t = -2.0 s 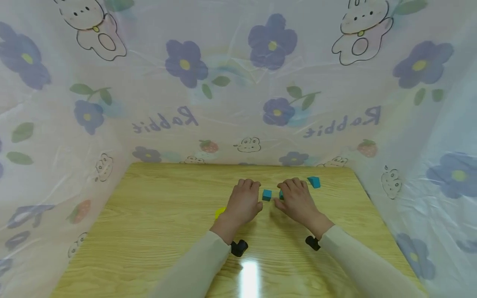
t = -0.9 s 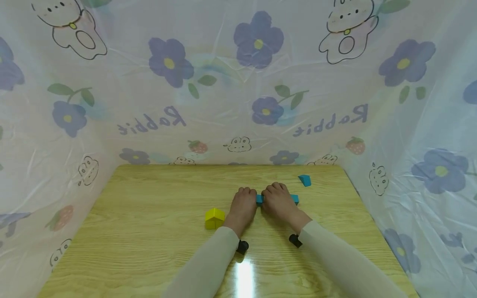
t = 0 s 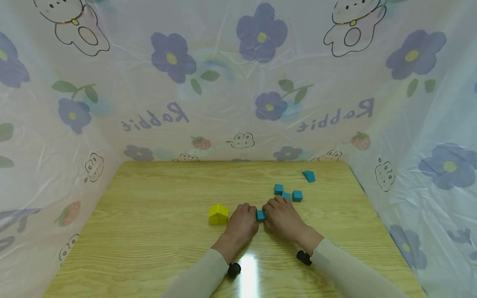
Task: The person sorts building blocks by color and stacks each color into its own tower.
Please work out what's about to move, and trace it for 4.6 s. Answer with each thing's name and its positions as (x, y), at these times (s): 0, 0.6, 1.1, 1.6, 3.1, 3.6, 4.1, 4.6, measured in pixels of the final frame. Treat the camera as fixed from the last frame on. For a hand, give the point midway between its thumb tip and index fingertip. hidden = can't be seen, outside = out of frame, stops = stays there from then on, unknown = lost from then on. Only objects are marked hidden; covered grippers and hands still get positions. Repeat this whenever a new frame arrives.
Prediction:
blue cube block: (286, 195) (286, 195) (286, 195) (286, 195) (278, 209) (272, 213) stops
right hand: (268, 217) (268, 217) (285, 199) (293, 198) (283, 210) (278, 214) stops

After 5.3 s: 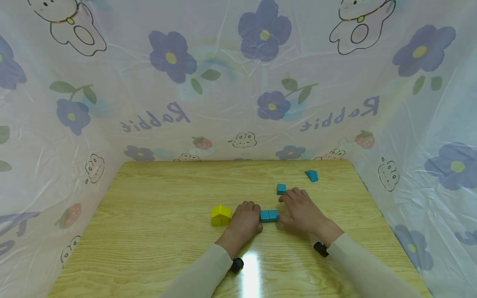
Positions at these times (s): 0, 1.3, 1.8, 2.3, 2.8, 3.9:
blue cube block: (281, 189) (282, 188) (281, 191) (278, 195) (270, 204) (265, 211)
right hand: (282, 209) (287, 189) (287, 192) (284, 196) (275, 206) (271, 212)

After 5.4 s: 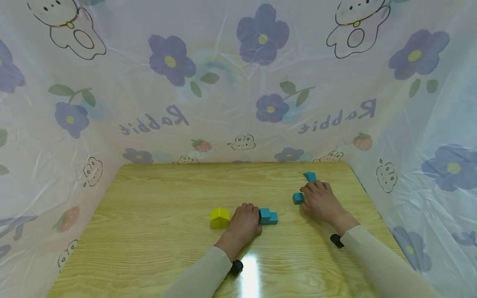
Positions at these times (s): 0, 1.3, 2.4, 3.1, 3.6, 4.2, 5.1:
blue cube block: (298, 198) (279, 209) (274, 213) stops
right hand: (305, 198) (284, 211) (279, 215) (280, 211) (296, 187) (315, 180) (316, 183)

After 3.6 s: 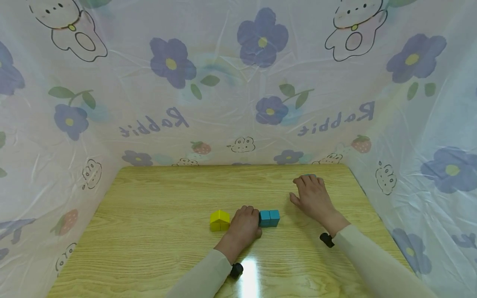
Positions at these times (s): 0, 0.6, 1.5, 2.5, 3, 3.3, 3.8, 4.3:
blue triangular block: (310, 179) (310, 179) (308, 178) (288, 185) (280, 191) (276, 200) (270, 210) (269, 212)
right hand: (296, 189) (315, 182) (316, 185) (295, 187) (287, 193) (283, 201) (277, 211) (274, 213)

